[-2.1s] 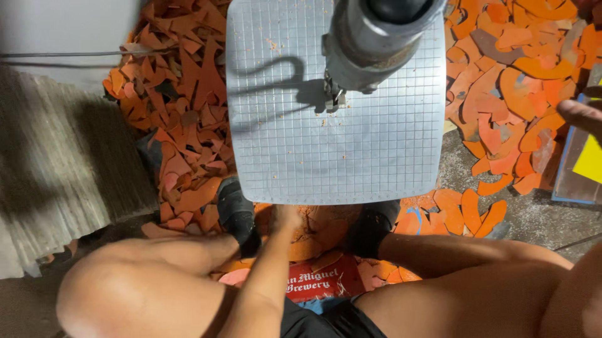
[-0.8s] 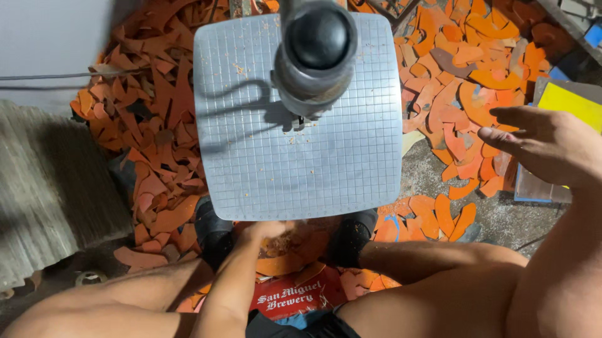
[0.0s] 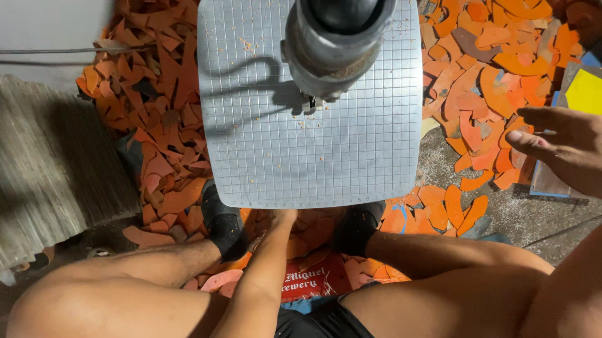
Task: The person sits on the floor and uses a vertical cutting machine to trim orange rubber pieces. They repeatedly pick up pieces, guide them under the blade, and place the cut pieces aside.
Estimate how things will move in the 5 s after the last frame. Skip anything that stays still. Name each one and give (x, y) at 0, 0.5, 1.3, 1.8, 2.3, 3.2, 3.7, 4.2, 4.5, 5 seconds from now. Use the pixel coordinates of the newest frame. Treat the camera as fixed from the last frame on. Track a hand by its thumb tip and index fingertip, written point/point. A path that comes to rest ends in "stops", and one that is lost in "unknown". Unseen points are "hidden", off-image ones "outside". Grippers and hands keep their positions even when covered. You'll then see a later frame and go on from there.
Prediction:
curved orange rubber piece: hidden hidden hidden hidden (349, 194) (314, 163) (327, 133) (326, 123) (328, 120) (328, 118)
left hand: (297, 187)/(288, 182) (283, 207)/(274, 196) (287, 202)/(276, 182) (277, 240)/(268, 239) (270, 199)/(273, 208) (272, 203)/(255, 159) (289, 174)/(279, 143) (287, 159)/(278, 130) (287, 154)/(278, 125) (268, 129)/(271, 122)
right hand: (508, 135)/(528, 115) (509, 139)/(527, 114) (495, 138)/(513, 108) (459, 192)/(466, 160) (403, 214)/(399, 130) (369, 211)/(397, 131) (374, 142)/(378, 103) (375, 130)/(378, 94) (371, 130)/(378, 96) (357, 141)/(375, 116)

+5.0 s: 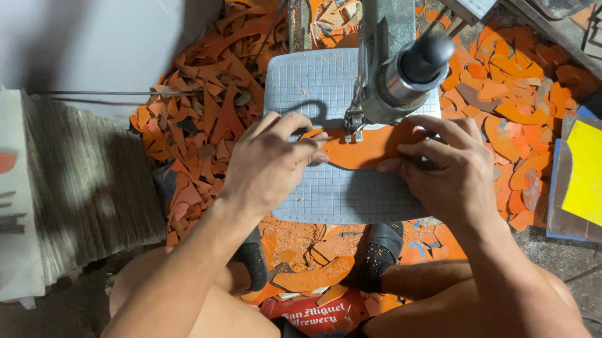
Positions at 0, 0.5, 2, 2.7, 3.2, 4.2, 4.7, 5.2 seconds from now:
curved orange rubber piece: (367, 148) (364, 144) (358, 149) (356, 147) (354, 147) (345, 126) (344, 117) (345, 106)
left hand: (321, 155)/(323, 150) (319, 139)/(321, 123) (361, 176)/(328, 132) (344, 156)/(327, 112) (336, 138)/(339, 102) (355, 171)/(329, 135) (337, 153)/(329, 120) (339, 144)/(331, 113)
right hand: (387, 166)/(402, 147) (374, 167)/(394, 148) (386, 194)/(385, 170) (362, 191)/(370, 164) (340, 182)/(357, 159) (376, 166)/(374, 129) (366, 160)/(371, 124) (367, 154)/(372, 124)

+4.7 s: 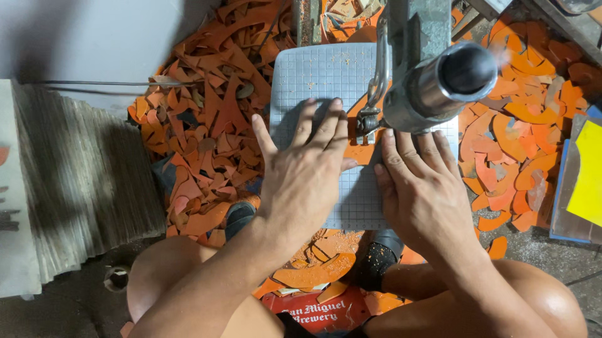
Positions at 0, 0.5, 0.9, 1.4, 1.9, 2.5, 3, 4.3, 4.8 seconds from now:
curved orange rubber piece: (357, 120) (360, 108) (363, 102) (365, 97) (367, 90) hidden hidden hidden hidden
curved orange rubber piece: hidden hidden hidden hidden hidden hidden hidden (390, 248) (387, 169)
left hand: (349, 158)/(341, 121) (351, 149)/(344, 115) (346, 134)/(346, 103) (351, 124)/(351, 89) (315, 109)/(356, 75) (256, 83)/(256, 82) (285, 240)/(284, 240) (391, 261)/(377, 211) (350, 221)/(342, 191)
right hand: (381, 168)/(387, 130) (382, 161)/(389, 129) (383, 155)/(391, 131) (382, 147)/(390, 137) (389, 150)/(391, 137) (505, 107)/(518, 79) unknown

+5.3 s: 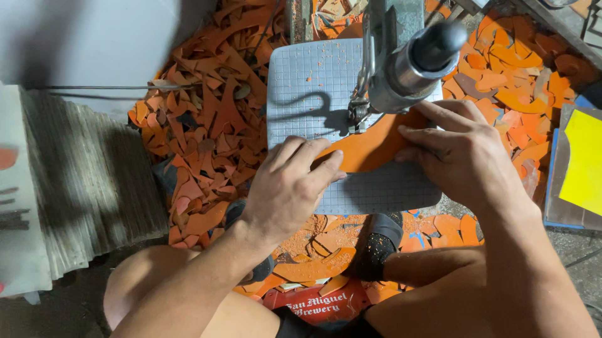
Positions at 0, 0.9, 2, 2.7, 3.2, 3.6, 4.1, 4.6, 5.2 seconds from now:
curved orange rubber piece: (371, 146) (369, 143) (363, 140) (358, 143) (358, 137) (358, 134) (353, 138) (358, 134) (351, 129)
left hand: (341, 177)/(340, 155) (332, 164)/(334, 145) (318, 121)/(323, 103) (370, 172)/(324, 130) (357, 147)/(318, 108) (340, 134)/(324, 94) (347, 131)/(332, 94) (374, 171)/(336, 132) (358, 164)/(334, 119)
right hand: (419, 154)/(403, 130) (401, 151)/(402, 125) (371, 164)/(390, 147) (402, 170)/(397, 147) (389, 180)/(389, 156) (366, 178)/(376, 158) (365, 171)/(368, 152) (387, 170)/(381, 123) (371, 164)/(384, 115)

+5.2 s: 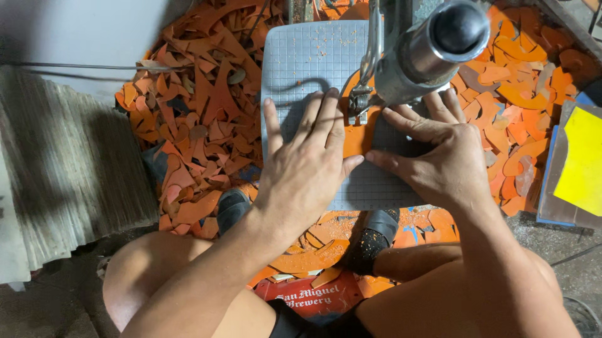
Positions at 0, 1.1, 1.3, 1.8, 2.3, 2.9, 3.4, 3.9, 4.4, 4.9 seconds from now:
curved orange rubber piece: (354, 122) (356, 89) (356, 83) (358, 78) (360, 57) (360, 46) (332, 40) (276, 175) (516, 151) hidden
left hand: (360, 160)/(335, 111) (344, 131)/(342, 96) (343, 123)/(345, 90) (329, 112)/(355, 78) (302, 79)/(357, 57) (315, 63)/(337, 49) (299, 48)/(288, 21) (250, 202)/(249, 171) (281, 236)/(261, 225) (270, 214)/(262, 211)
right hand: (373, 161)/(389, 108) (362, 141)/(385, 107) (370, 134)/(381, 108) (371, 130)/(379, 109) (383, 118)/(392, 113) (419, 98)/(404, 75) (413, 117)/(405, 96) (480, 119)/(475, 95) (416, 225)/(408, 199) (369, 232)/(364, 205)

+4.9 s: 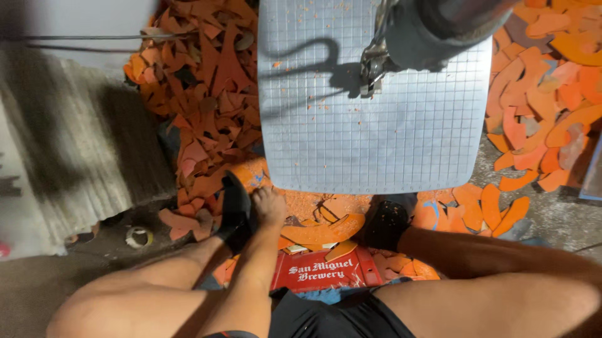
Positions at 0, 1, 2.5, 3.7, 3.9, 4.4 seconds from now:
curved orange rubber piece: hidden (443, 237) (390, 122) (388, 107) (389, 111) (382, 111)
left hand: (281, 194)/(273, 190) (431, 286)/(426, 244) (337, 152)/(337, 132) (317, 95)/(321, 79) (322, 82)/(321, 58) (334, 87)/(311, 79)
right hand: (385, 220)/(379, 190) (458, 250)/(436, 205) (434, 128)/(451, 95) (406, 136)/(442, 114) (394, 140)/(437, 97) (399, 151)/(424, 105)

